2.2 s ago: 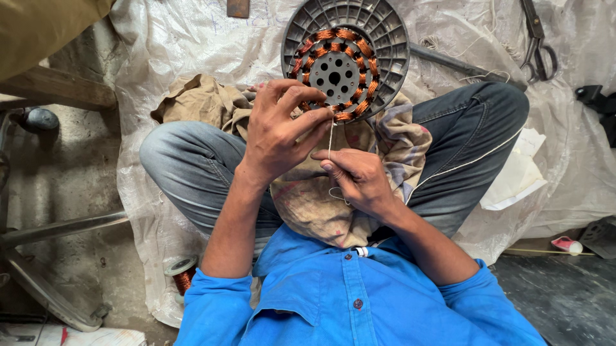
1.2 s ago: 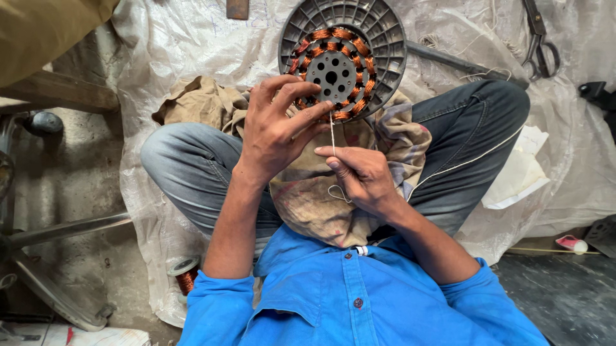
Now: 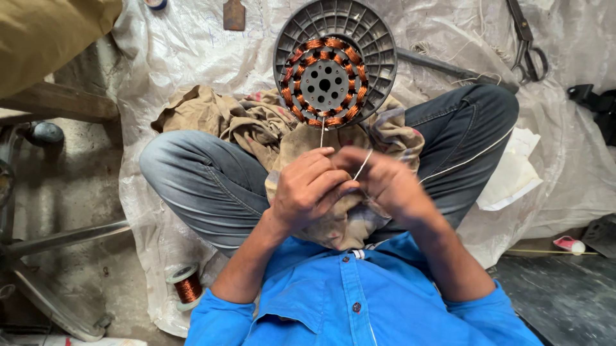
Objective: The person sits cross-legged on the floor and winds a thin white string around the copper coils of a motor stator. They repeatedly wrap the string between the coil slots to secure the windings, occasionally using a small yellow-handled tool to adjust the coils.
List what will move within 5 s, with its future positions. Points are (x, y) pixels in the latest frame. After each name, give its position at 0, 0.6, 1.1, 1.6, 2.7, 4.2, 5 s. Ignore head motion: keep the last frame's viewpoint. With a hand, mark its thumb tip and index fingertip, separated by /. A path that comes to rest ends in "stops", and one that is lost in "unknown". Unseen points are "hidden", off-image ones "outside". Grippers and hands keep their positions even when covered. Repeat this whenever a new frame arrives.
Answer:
thin white string: (362, 167) (410, 150) (317, 119) (312, 122) (329, 169) (303, 200) (367, 198)
left hand: (354, 187)/(342, 179) (374, 177)/(371, 149) (184, 152)/(177, 141) (354, 174)/(354, 166) (315, 182)/(327, 179) (181, 124)/(205, 130) (362, 167)/(371, 176)
right hand: (386, 166)/(358, 161) (407, 160)/(389, 151) (588, 74)/(567, 68) (451, 81)/(431, 83) (346, 233)/(339, 234) (367, 280)/(370, 269) (401, 160)/(392, 135)

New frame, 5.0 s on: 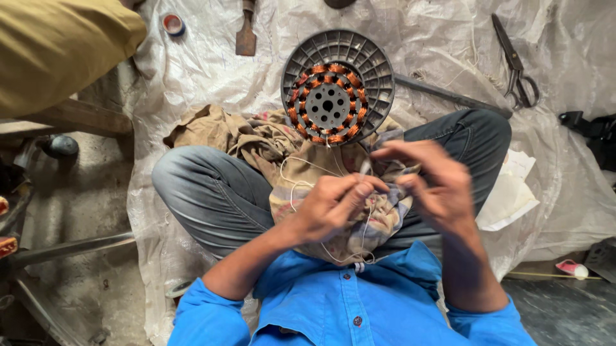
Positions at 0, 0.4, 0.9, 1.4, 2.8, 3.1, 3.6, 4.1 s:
thin white string: (368, 211) (366, 204) (363, 202) (356, 186) (353, 168) (349, 170) (352, 177) (347, 178)
left hand: (363, 182)/(371, 191) (367, 185)/(369, 194) (340, 165)/(329, 153) (329, 150)/(327, 144) (335, 158)/(336, 159) (317, 140)/(314, 144) (335, 151)/(324, 152) (321, 154)/(315, 158)
right hand: (399, 176)/(391, 152) (378, 141)/(367, 136) (347, 126)/(348, 120) (348, 153)/(353, 142) (364, 139)/(368, 132) (372, 116)/(376, 110) (351, 112)/(354, 107) (344, 108)/(347, 103)

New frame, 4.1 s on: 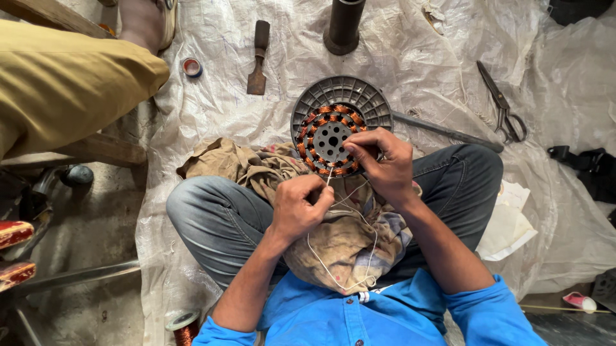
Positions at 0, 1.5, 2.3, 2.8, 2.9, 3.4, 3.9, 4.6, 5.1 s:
thin white string: (351, 210) (349, 208) (304, 211) (302, 208) (300, 206) (392, 164) (390, 162) (385, 177) (333, 178)
left hand: (327, 187)/(321, 191) (334, 178)/(329, 169) (350, 232)/(355, 232) (347, 212)/(357, 209) (345, 207)/(355, 204) (322, 177)/(345, 184) (328, 224)/(340, 210) (344, 253)/(351, 234) (316, 198)/(328, 191)
right hand: (348, 146)/(350, 141) (340, 149)/(342, 135) (359, 213)/(351, 200) (362, 194)/(364, 180) (363, 194)/(359, 187) (520, 138)/(550, 125) (533, 159)/(518, 163) (422, 187)/(413, 186) (340, 193)/(345, 173)

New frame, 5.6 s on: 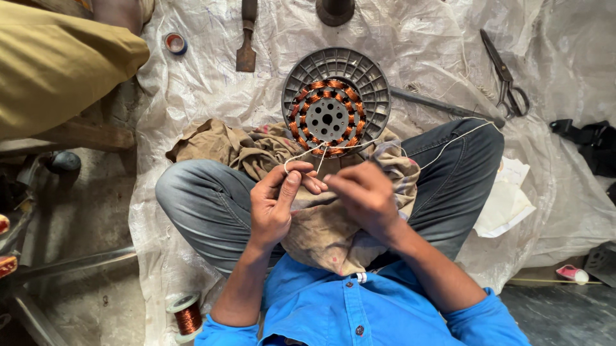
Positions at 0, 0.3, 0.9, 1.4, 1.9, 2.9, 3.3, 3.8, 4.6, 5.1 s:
thin white string: (321, 161) (326, 162) (343, 140) (343, 143) (342, 140) (352, 149) (351, 149) (405, 142) (344, 169) (313, 181)
left hand: (296, 176)/(311, 168) (311, 173)/(324, 162) (320, 131)/(320, 117) (322, 157)/(325, 140) (322, 157)/(321, 140) (324, 163)/(326, 138) (325, 165)/(325, 139) (323, 163)/(325, 140) (303, 157)/(314, 137) (305, 157)/(316, 136)
right hand: (330, 191)/(326, 179) (334, 181)/(332, 166) (334, 162)/(338, 154) (334, 164)/(338, 158) (332, 158)/(338, 156) (368, 154)/(378, 137) (353, 168)/(365, 147) (518, 129)/(529, 122) (351, 187)/(344, 178) (316, 208)/(305, 196)

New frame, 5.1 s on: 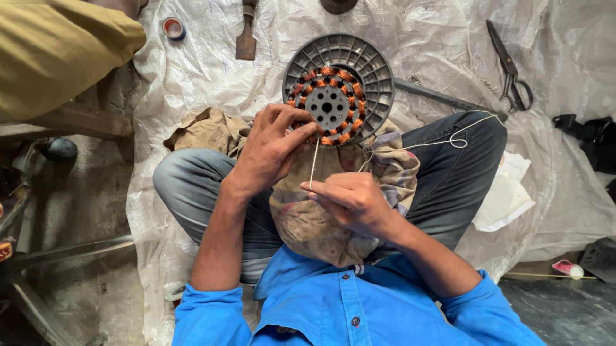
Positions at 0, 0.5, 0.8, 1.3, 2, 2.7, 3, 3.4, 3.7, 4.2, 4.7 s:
thin white string: (313, 173) (330, 196) (352, 177) (346, 167) (314, 151) (352, 181) (361, 196) (314, 183) (334, 182) (331, 151) (318, 182)
left hand: (305, 148)/(317, 127) (322, 167)/(331, 143) (330, 199)/(331, 189) (325, 195)/(314, 166) (266, 164)/(241, 132) (294, 217)/(288, 214) (284, 258)/(266, 253) (258, 153)/(253, 134) (327, 165)/(331, 155) (321, 153)/(317, 148) (299, 131)/(296, 136)
right hand: (315, 200)/(304, 188) (337, 224)/(332, 212) (371, 167)/(369, 157) (404, 187)/(410, 132) (409, 168)/(387, 131) (500, 108)/(495, 100) (536, 81)/(536, 74) (380, 132)/(381, 127) (347, 143)/(355, 135) (341, 157)/(352, 150) (356, 124)/(361, 122)

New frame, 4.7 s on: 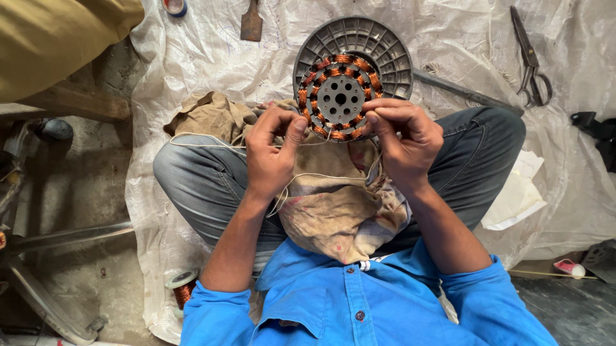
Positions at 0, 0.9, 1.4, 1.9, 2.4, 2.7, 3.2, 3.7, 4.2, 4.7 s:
thin white string: (327, 176) (324, 142) (314, 125) (322, 176) (326, 176) (320, 119) (284, 161) (285, 156) (285, 153) (375, 132)
left hand: (310, 122)/(306, 126) (322, 151)/(311, 152) (304, 126)/(295, 129) (313, 132)/(308, 122) (327, 140)/(321, 128) (325, 145)/(315, 137) (350, 210)/(356, 196) (345, 221)/(351, 213) (339, 223)/(342, 217) (335, 176)/(339, 186)
right hand: (371, 116)/(376, 115) (351, 101)/(353, 95) (352, 97)/(357, 96) (343, 108)/(348, 100) (342, 111)/(346, 103) (346, 122)/(352, 106) (324, 240)/(318, 219) (389, 158)/(386, 154) (339, 168)/(337, 157) (554, 120)/(583, 107)

